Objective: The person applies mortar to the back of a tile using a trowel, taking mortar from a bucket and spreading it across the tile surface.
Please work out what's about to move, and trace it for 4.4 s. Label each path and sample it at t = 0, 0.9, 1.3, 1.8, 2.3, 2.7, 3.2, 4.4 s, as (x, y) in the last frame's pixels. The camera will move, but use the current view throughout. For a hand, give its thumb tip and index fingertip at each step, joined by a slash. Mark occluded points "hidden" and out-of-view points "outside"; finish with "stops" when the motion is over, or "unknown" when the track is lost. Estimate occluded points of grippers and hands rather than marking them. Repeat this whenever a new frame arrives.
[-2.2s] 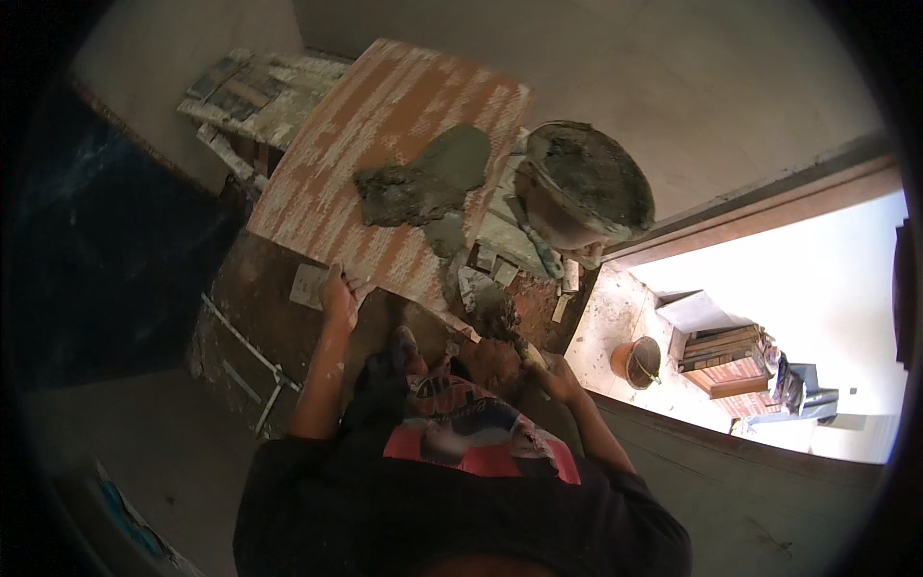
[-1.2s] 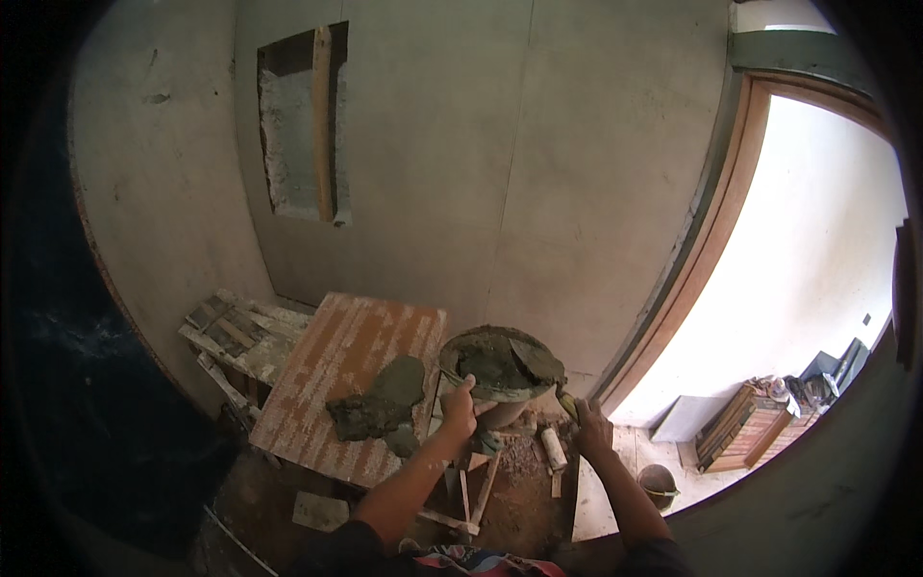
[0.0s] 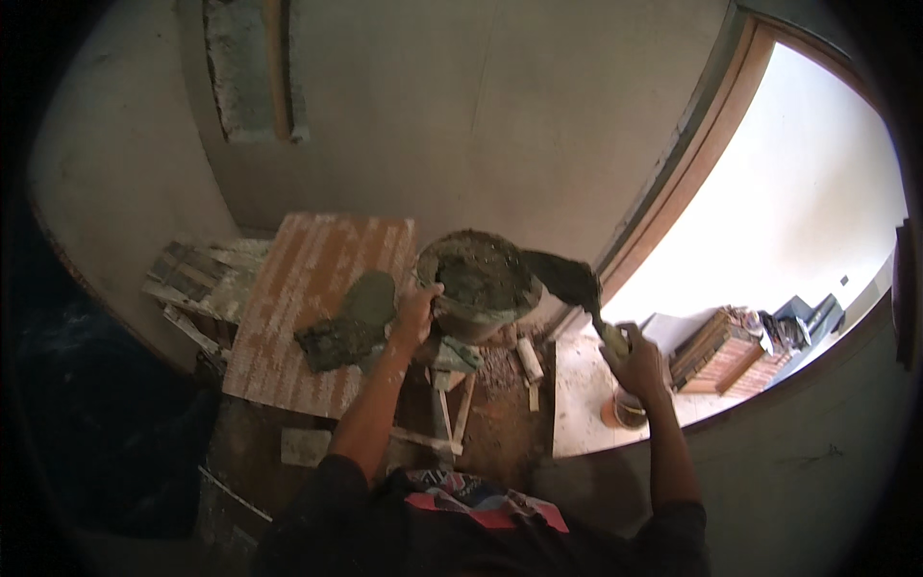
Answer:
pointed trowel with yellow handle: (580, 296) (521, 285) (550, 294) (520, 312) (526, 310) (524, 295) (475, 249) (409, 186)
pinkish mortar bucket with wire handle: (477, 284) (494, 283) (502, 283) (506, 284) (503, 284) (495, 280) (469, 287) (478, 280)
left hand: (440, 285)/(432, 268) (461, 287)/(445, 268) (468, 286)/(445, 264) (478, 284)/(457, 263) (470, 284)/(457, 265) (454, 281)/(440, 268) (431, 284)/(422, 276) (469, 229)/(454, 232)
right hand: (607, 351)/(619, 331) (566, 289)/(558, 274) (586, 303)/(582, 288) (542, 331)/(544, 337) (553, 328)/(553, 337) (554, 319)/(552, 321) (523, 265)/(521, 271) (482, 219)/(477, 198)

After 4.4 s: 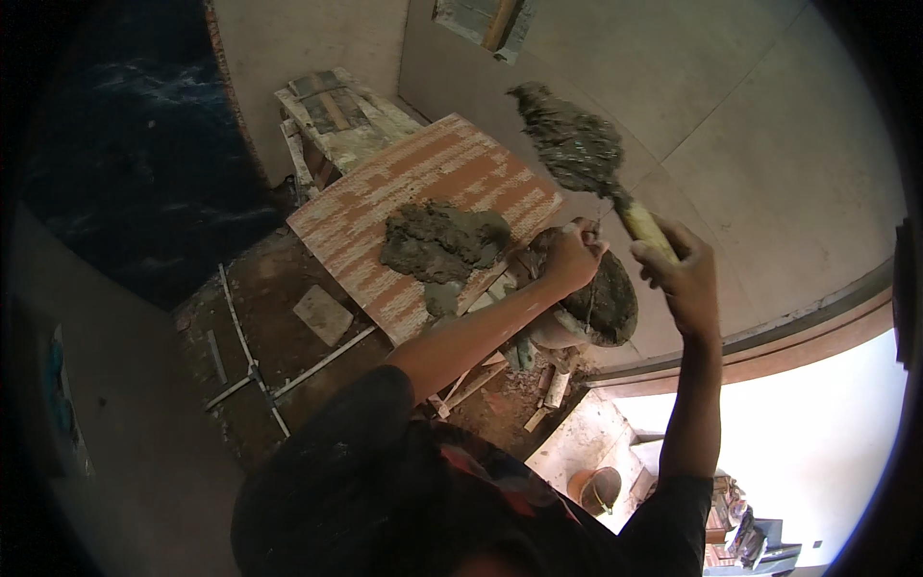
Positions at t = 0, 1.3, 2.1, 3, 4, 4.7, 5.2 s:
pointed trowel with yellow handle: (594, 166) (541, 255) (487, 236) (516, 215) (553, 211) (586, 239) (512, 289)
pinkish mortar bucket with wire handle: (580, 293) (401, 115) (361, 115) (354, 116) stops
left hand: (608, 244)/(593, 237) outside (361, 33)/(363, 47) (316, 196)/(292, 190) (315, 216)/(297, 208) stops
right hand: (640, 247)/(645, 224) (566, 310)/(576, 299) (513, 269)/(524, 250) (552, 249)/(560, 237) (577, 237)/(579, 246) (604, 278)/(603, 285) (528, 334)/(537, 317)

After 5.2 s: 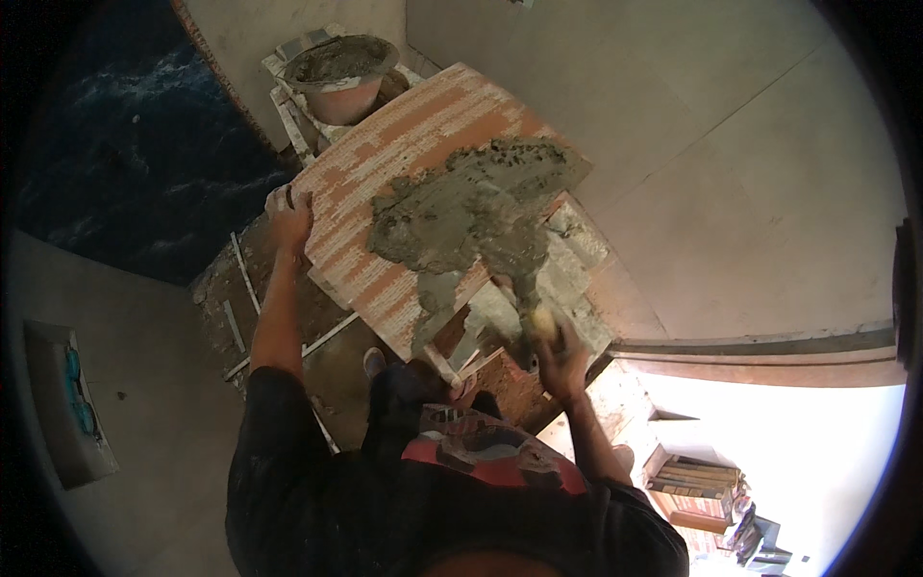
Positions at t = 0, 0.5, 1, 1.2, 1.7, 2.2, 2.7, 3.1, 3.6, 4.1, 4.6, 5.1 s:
pointed trowel with yellow handle: (522, 281) (455, 312) (463, 335) (465, 351) (472, 338) (448, 369) (475, 308) (488, 252) (505, 243) (431, 262) (396, 260) (465, 214)
left hand: (304, 194)/(287, 185) (319, 252)/(346, 246) (331, 256)/(358, 249) (333, 255)/(359, 248) (333, 254)/(362, 250) (334, 255)/(367, 250) (332, 255)/(365, 252) (337, 259)/(364, 266) (332, 262)/(354, 262) (343, 265)/(360, 266) (350, 266)/(358, 281) (341, 266)/(352, 281)
right hand: (537, 337)/(550, 315) (458, 365)/(476, 349) (452, 376)/(465, 366) (454, 395)/(469, 389) (441, 405)/(452, 392) (464, 419)/(455, 412) (486, 376)/(510, 359) (513, 301)/(533, 286) (515, 276)/(520, 291) (429, 282)/(442, 295) (421, 305)/(449, 283) (504, 261)/(512, 240)

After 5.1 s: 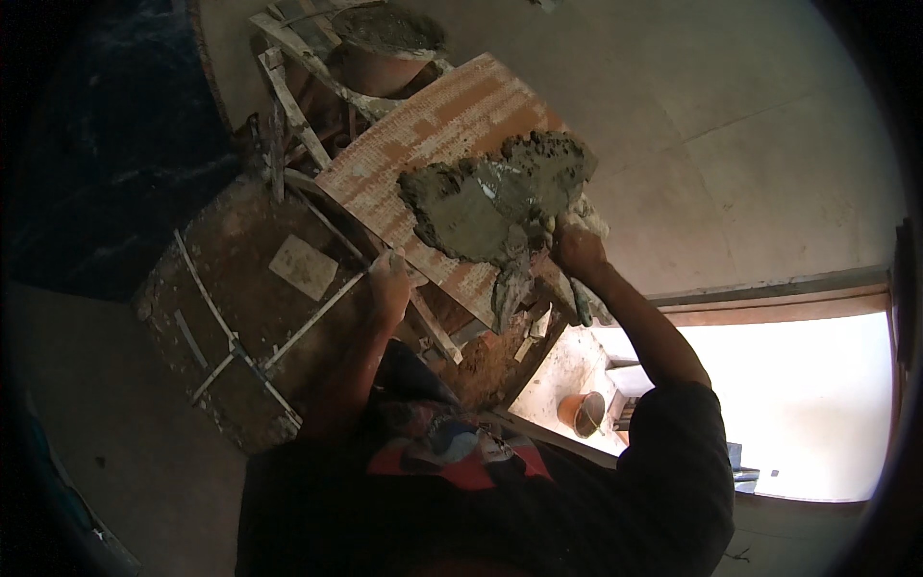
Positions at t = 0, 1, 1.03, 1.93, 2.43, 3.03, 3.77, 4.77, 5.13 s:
pointed trowel with yellow handle: (516, 196) (518, 285) (517, 286) (467, 337) (424, 266) (467, 309) (454, 264) (370, 219) (350, 215)
left hand: (400, 249)/(408, 264) (386, 247)/(392, 261) (385, 247)/(391, 260) (254, 319)/(247, 326) (294, 200)/(294, 209) (329, 148)/(333, 158) (337, 174)/(352, 176) (334, 178)/(345, 183) (322, 176)/(332, 184)
right hand: (556, 237)/(561, 220) (553, 325)/(563, 314) (553, 327)/(563, 315) (475, 395)/(489, 393) (416, 331)/(440, 320) (432, 372)/(437, 371) (453, 303)/(432, 311) (363, 262)/(385, 275) (341, 263)/(373, 264)

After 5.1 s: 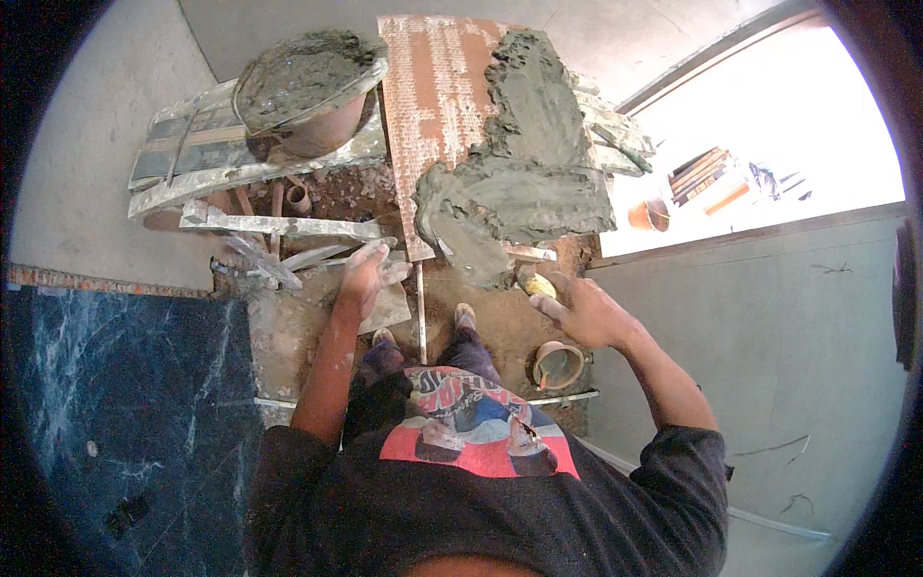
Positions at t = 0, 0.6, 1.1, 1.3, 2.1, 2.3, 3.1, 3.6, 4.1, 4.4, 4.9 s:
pointed trowel with yellow handle: (487, 260) (477, 242) (478, 168) (477, 146) (486, 161) (466, 166) (471, 260) (466, 291) (503, 253) (482, 296) (556, 266)
left hand: (383, 246)/(390, 242) (399, 254)/(409, 253) (410, 251)/(415, 253) (410, 250)/(416, 252) (411, 251)/(415, 255) (412, 251)/(416, 253) (403, 251)/(414, 250) (382, 267)/(392, 265) (380, 286)/(387, 286) (389, 290)/(395, 290) (403, 287)/(409, 289)
right hand: (538, 301)/(540, 275) (545, 281)/(549, 245) (537, 194)/(539, 169) (523, 182)/(528, 162) (515, 192)/(523, 213) (503, 203)/(517, 220) (520, 294)/(531, 283) (509, 341)/(522, 321) (526, 322)/(543, 307) (506, 355)/(522, 338) (564, 329)/(583, 313)

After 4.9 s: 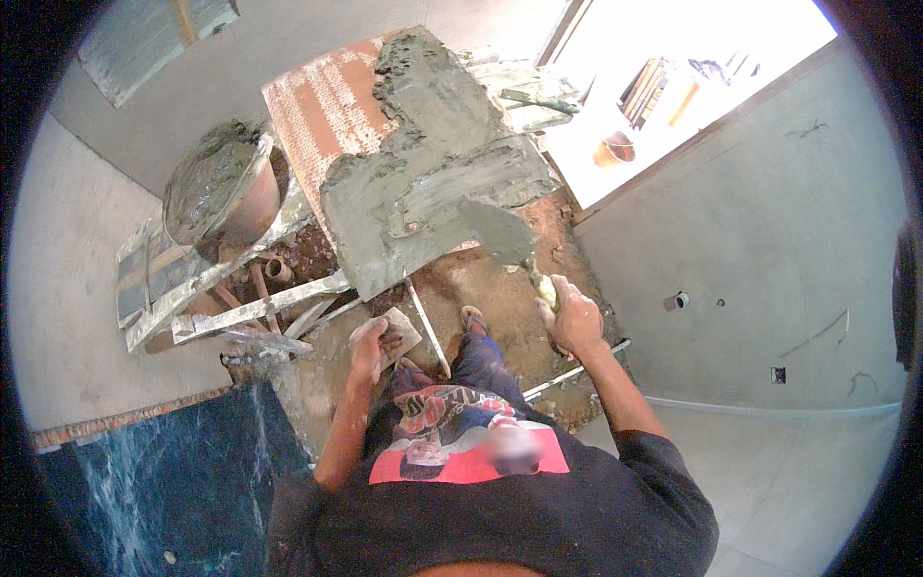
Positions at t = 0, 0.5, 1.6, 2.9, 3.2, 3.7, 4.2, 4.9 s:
pointed trowel with yellow handle: (512, 245) (579, 216) (457, 211) (387, 215) (345, 217) (325, 194) (338, 238) (328, 171)
left hand: (382, 322)/(389, 321) (383, 325)/(390, 325) (446, 298)/(447, 294) (404, 291)/(405, 284) (410, 301)/(410, 294) (412, 321)/(414, 315) (406, 324)/(411, 318) (403, 317)/(407, 312)
right hand: (544, 303)/(558, 281) (596, 267)/(610, 253) (524, 197)/(507, 175) (452, 177)/(434, 158) (404, 169)/(378, 157) (360, 129)/(339, 141) (393, 167)/(366, 163) (354, 122)/(357, 112)

